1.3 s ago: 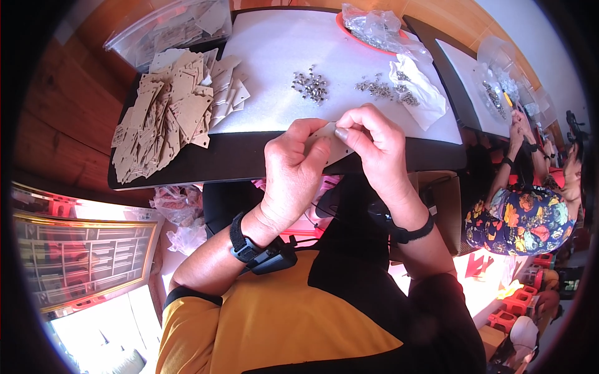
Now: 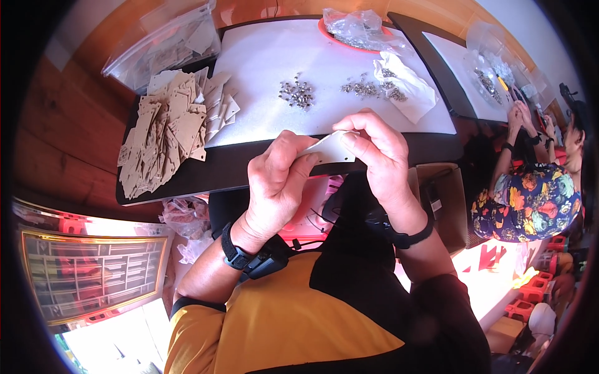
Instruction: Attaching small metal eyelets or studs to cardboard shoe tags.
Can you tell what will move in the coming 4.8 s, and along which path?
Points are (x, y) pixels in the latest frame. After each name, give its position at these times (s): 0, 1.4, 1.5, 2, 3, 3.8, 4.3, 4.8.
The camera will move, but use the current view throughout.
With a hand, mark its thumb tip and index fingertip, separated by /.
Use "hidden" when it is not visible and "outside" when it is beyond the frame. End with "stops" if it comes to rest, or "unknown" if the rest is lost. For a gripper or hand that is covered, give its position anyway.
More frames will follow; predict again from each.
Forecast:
cardboard shoe tag with white backing: (329, 150) (324, 156) (324, 152) (323, 162) (322, 171) (326, 174) (323, 172) (321, 175)
left hand: (309, 157)/(314, 149) (306, 161)/(313, 149) (306, 160)/(312, 151) (306, 184)/(309, 178) (309, 188)/(300, 187) (330, 185)/(331, 166) (324, 178)/(322, 167) (323, 183)/(321, 172)
right hand: (344, 135)/(339, 130) (340, 144)/(337, 135) (340, 142)/(339, 132) (349, 165)/(352, 151) (348, 179)/(358, 159) (344, 171)/(353, 156) (342, 172)/(350, 162) (341, 175)/(349, 166)

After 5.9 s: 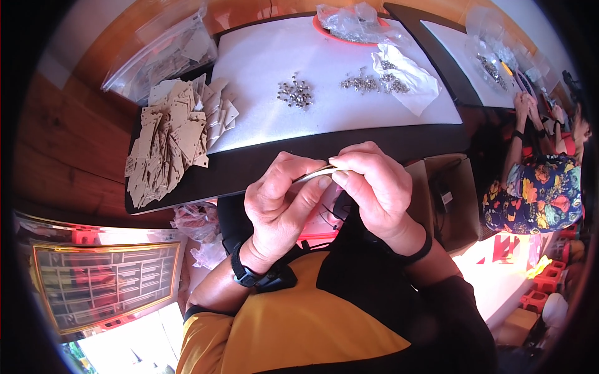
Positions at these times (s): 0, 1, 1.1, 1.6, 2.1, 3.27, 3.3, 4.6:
cardboard shoe tag with white backing: (318, 174) (321, 176) (319, 176) (319, 164) (322, 177) (315, 187) (315, 187) (300, 174)
left hand: (325, 181)/(322, 169) (318, 181)/(317, 177) (316, 182)/(316, 176) (323, 172)/(323, 165) (316, 170)/(317, 161) (311, 185)/(310, 180) (310, 186)/(310, 180) (296, 192)/(284, 188)
right hand: (340, 172)/(342, 160) (332, 173)/(333, 172) (330, 172)/(331, 170) (342, 157)/(342, 153) (338, 162)/(337, 156) (324, 175)/(321, 172) (323, 176)/(320, 173) (323, 175)/(327, 162)

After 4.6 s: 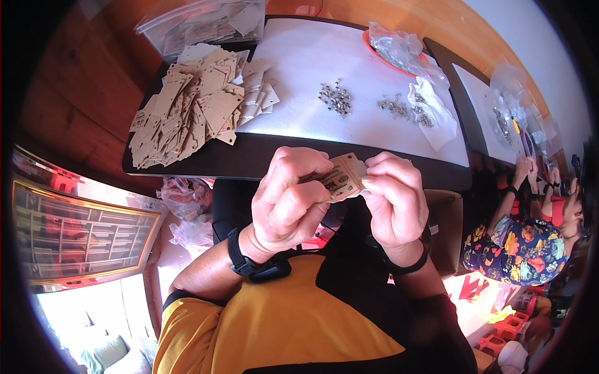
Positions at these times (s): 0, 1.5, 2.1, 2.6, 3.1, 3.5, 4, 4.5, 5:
cardboard shoe tag with white backing: (339, 179) (334, 187) (338, 182) (341, 171) (339, 174) (352, 174) (345, 169) (353, 182) (352, 189)
left hand: (327, 194)/(324, 189) (321, 196)/(313, 178) (315, 192)/(309, 173) (317, 175)/(308, 143) (314, 176)/(323, 154) (340, 176)/(347, 163) (341, 169)/(345, 160) (342, 189)/(347, 181) (344, 205)/(349, 192)
right hand: (359, 185)/(368, 175) (362, 198)/(367, 188) (365, 187)/(376, 175) (369, 166)/(371, 162) (364, 169)/(365, 162) (367, 168)/(370, 164) (365, 166)/(369, 158) (364, 186)/(371, 177) (359, 197)/(370, 187)

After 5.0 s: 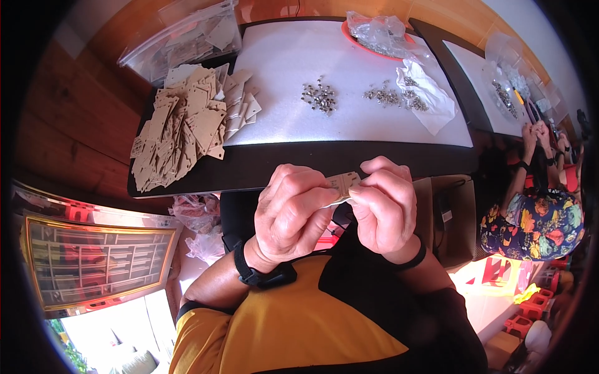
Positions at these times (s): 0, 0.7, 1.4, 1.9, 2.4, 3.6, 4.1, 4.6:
cardboard shoe tag with white backing: (339, 188) (335, 190) (334, 190) (332, 189) (332, 181) (313, 197) (333, 193) (337, 192)
left hand: (334, 204)/(334, 192) (338, 207)/(331, 193) (324, 202)/(332, 187) (320, 191)/(330, 183) (317, 176)/(329, 172) (322, 178)/(328, 182) (323, 189)/(327, 186) (326, 199)/(331, 193)
right hand: (349, 195)/(356, 184) (348, 196)/(353, 187) (343, 195)/(350, 185) (342, 190)/(348, 182) (343, 184)/(347, 173) (340, 196)/(345, 187) stops

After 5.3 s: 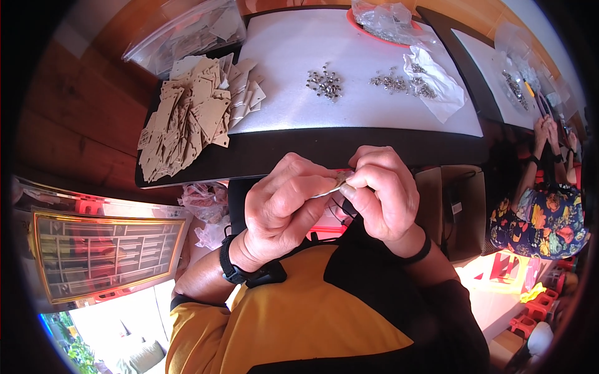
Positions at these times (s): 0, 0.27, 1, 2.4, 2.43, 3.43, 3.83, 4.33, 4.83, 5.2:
cardboard shoe tag with white backing: (334, 184) (338, 183) (325, 175) (340, 146) (341, 145) (339, 143) (340, 145) (334, 143) (338, 143) (339, 143)
left hand: (324, 192)/(334, 185) (330, 196)/(336, 189) (333, 182)/(336, 170) (323, 147)/(324, 134) (322, 147)/(324, 135) (322, 144)/(322, 132) (323, 146)/(325, 135) (312, 144)/(315, 132) (319, 144)/(321, 133) (322, 144)/(322, 132)
right hand: (348, 182)/(355, 175) (350, 185)/(359, 177) (351, 166)/(355, 163) (401, 99)/(399, 95) (402, 99)/(397, 94) (393, 107)/(390, 104) (391, 111)/(390, 109) (384, 113)/(378, 106) (391, 106)/(387, 105) (388, 105)/(386, 104)

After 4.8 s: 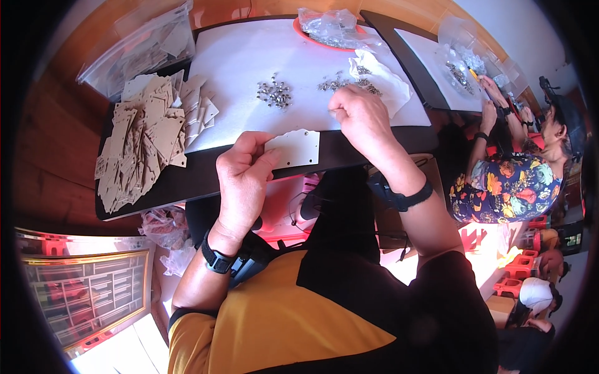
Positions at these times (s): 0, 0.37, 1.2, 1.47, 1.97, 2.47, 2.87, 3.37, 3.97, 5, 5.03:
right hand: (339, 108)/(336, 108) (336, 107)/(334, 107) (332, 103)/(328, 103) (335, 101)/(329, 100) (334, 106)/(332, 105) (333, 107)/(331, 106) (337, 109)/(331, 108) (337, 110)/(335, 109) (309, 123)/(307, 120) (295, 134)/(296, 128) (295, 134)/(295, 127)

